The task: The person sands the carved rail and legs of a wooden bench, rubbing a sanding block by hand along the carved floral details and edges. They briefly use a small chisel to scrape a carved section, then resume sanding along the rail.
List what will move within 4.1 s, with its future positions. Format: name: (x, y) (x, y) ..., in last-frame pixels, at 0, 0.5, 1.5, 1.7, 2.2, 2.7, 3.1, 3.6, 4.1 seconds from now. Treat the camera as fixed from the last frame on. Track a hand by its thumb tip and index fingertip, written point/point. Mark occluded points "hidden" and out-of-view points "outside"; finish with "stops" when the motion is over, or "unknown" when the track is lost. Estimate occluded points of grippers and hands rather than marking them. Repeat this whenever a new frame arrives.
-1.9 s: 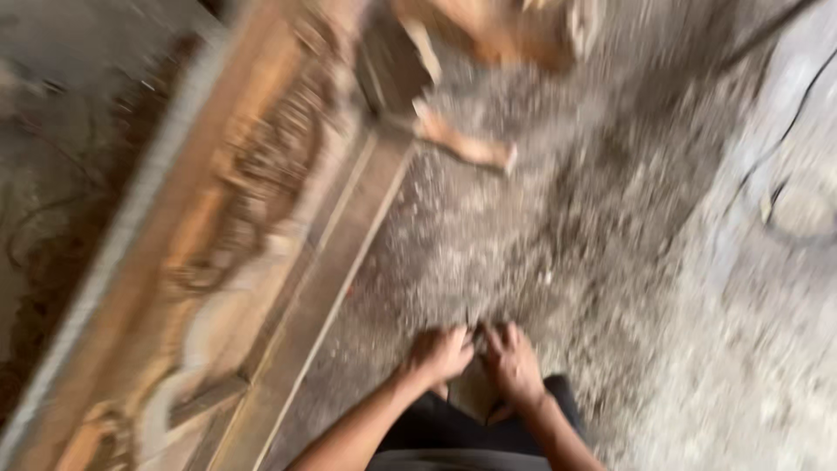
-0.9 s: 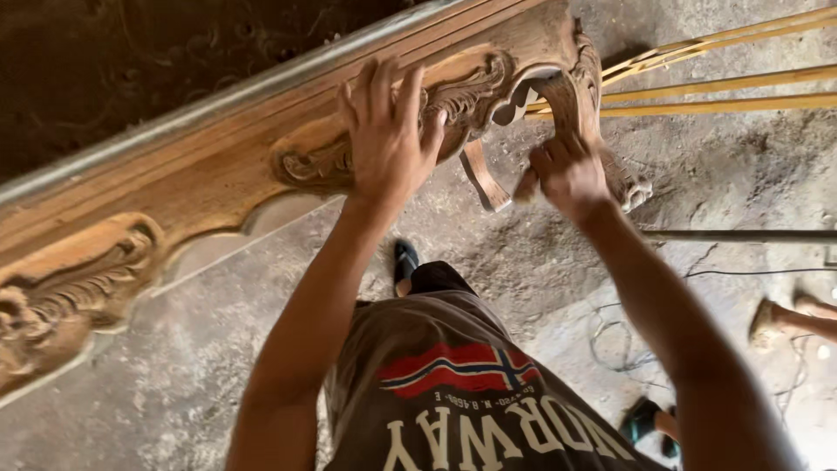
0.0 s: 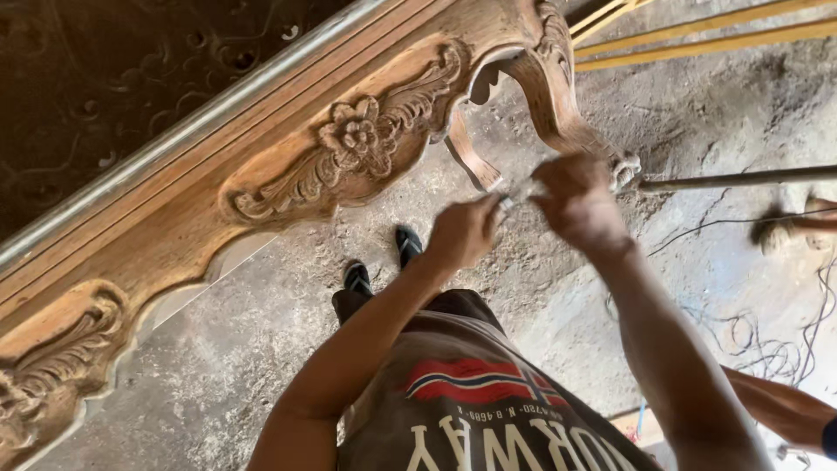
small wooden-handled chisel: (513, 198) (493, 129) (524, 191) (505, 133) (488, 184) (520, 96) (538, 88) (528, 119) (521, 77)
left hand: (494, 207)/(494, 189) (505, 143)/(501, 111) (528, 194)/(537, 161) (511, 165)/(515, 132) (489, 217)/(478, 178) (448, 105)/(428, 49) (444, 96)/(416, 34) (437, 97)/(412, 41) (440, 95)/(419, 36)
right hand: (539, 194)/(549, 180) (588, 130)/(597, 144) (601, 126)/(600, 151) (597, 129)/(598, 153) (534, 193)/(532, 189) (512, 97)/(511, 116) (536, 94)/(529, 115) (521, 102)/(512, 124) (525, 89)/(516, 103)

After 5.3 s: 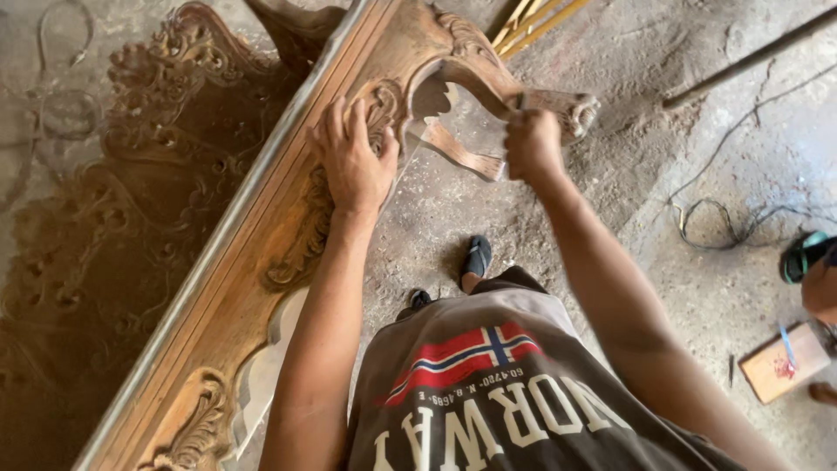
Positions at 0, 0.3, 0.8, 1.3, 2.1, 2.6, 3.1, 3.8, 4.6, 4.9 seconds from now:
small wooden-handled chisel: (518, 115) (567, 141) (585, 182) (523, 63) outside (447, 12) (598, 85) (626, 138) (590, 131) (596, 131)
left hand: (388, 127)/(358, 99) (391, 129)/(362, 97) (383, 124)/(349, 98) (353, 127)/(312, 108) (321, 140)/(275, 135) (319, 144)/(276, 136) (314, 161)/(269, 142) (313, 152)/(271, 145) (396, 119)/(353, 79) (400, 118)/(363, 78)
right hand: (535, 118)/(520, 135) (561, 157)/(555, 161) (596, 196)/(587, 169) (518, 64)/(536, 51) outside outside (592, 82)/(604, 97) (587, 137)/(602, 133) (555, 134)/(563, 131) (585, 127)/(577, 127)

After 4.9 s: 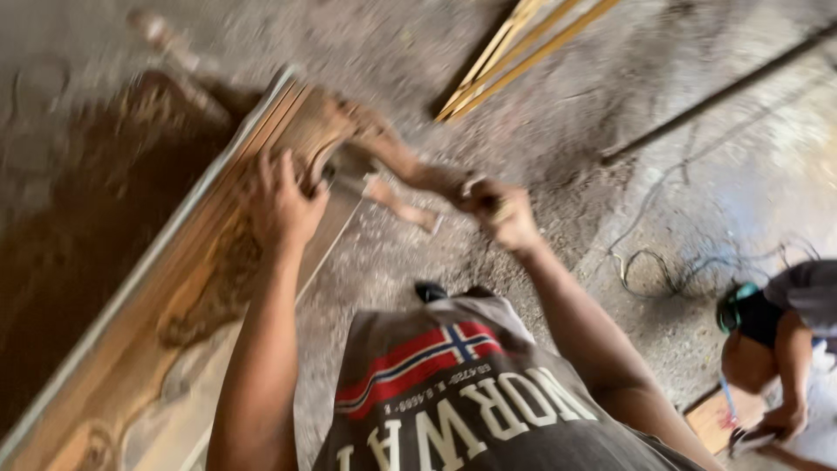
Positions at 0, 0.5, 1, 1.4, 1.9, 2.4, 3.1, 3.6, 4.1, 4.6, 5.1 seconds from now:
small wooden-handled chisel: (488, 204) (493, 177) (498, 174) (497, 182) (503, 199) (489, 171) (454, 176) (467, 162) (485, 170) (518, 195) (524, 182)
left hand: (322, 186)/(287, 152) (332, 187)/(287, 154) (337, 188)/(290, 151) stops
right hand: (479, 200)/(472, 200) (475, 185)/(479, 192) (477, 180)/(478, 181) (475, 190)/(479, 193) (475, 193)/(485, 199) (470, 184)/(473, 188) (447, 183)/(453, 188) (442, 168)/(444, 174) (468, 182)/(472, 192) (492, 181)/(502, 188) (503, 195)/(508, 197)

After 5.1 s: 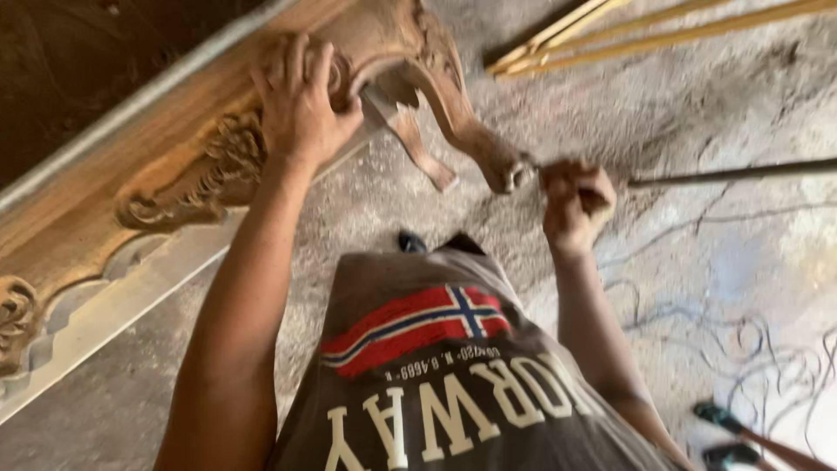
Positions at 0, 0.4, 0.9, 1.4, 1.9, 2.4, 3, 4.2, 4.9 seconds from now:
small wooden-handled chisel: (575, 188) (562, 161) (543, 135) outside (362, 55) (372, 44) (403, 20) (409, 34) (339, 89)
left hand: (355, 105)/(322, 45) (356, 109)/(320, 45) (338, 162)/(306, 108) (263, 137)/(220, 102) (279, 140)/(240, 110) (274, 140)/(236, 113) (277, 140)/(243, 117) (284, 142)/(250, 119) (289, 146)/(254, 118)
right hand: (546, 194)/(550, 198) (540, 161)/(541, 172) (526, 137)/(532, 132) (411, 5)/(417, 6) (349, 32)/(343, 33) (336, 26)/(348, 43) outside/(406, 21) (375, 52)/(377, 57) (340, 86)/(340, 86)

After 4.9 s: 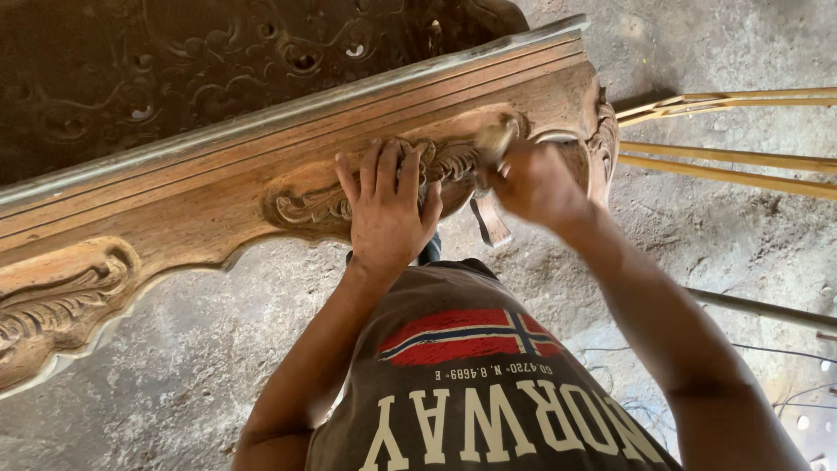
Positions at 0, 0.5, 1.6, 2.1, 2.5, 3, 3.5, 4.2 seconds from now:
small wooden-handled chisel: (492, 147) (475, 156) (499, 118) (506, 123) (528, 86) (477, 134) (547, 148) (559, 127)
left hand: (435, 186)/(415, 151) (431, 187)/(408, 150) (431, 185)/(406, 151) (432, 183)/(407, 149) (432, 183)/(407, 149) (430, 184)/(406, 149) (362, 220)/(333, 180) (334, 194)/(319, 170)
right hand: (496, 145)/(493, 144) (497, 160)/(500, 158) (521, 120)/(520, 123) (524, 117)/(521, 122) (515, 112)/(516, 119) (474, 132)/(473, 134) (507, 153)/(517, 146) (517, 135)/(517, 136)

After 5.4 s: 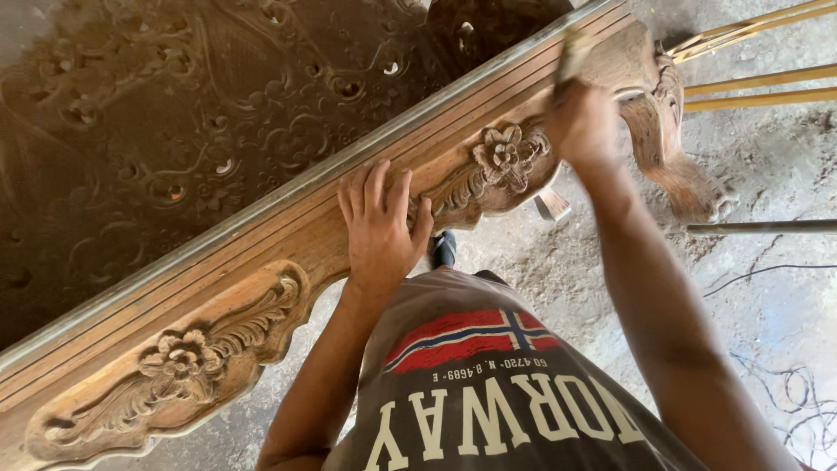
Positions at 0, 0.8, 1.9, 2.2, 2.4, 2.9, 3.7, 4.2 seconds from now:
small wooden-handled chisel: (566, 72) (619, 79) (565, 136) (580, 109) (574, 112) (590, 188) (606, 202) (585, 208)
left hand: (427, 201)/(405, 171) (427, 198)/(406, 171) (449, 187)/(428, 163) (448, 187)/(428, 161) (449, 187)/(427, 161) (448, 189)/(426, 163) (443, 192)/(423, 165) (442, 193)/(422, 167)
right hand: (560, 85)/(561, 101) (584, 95)/(583, 103) (535, 130)/(534, 138) (544, 120)/(548, 120) (550, 117)/(556, 115) (544, 178)/(557, 184) (560, 195)/(572, 201) (549, 199)/(562, 205)

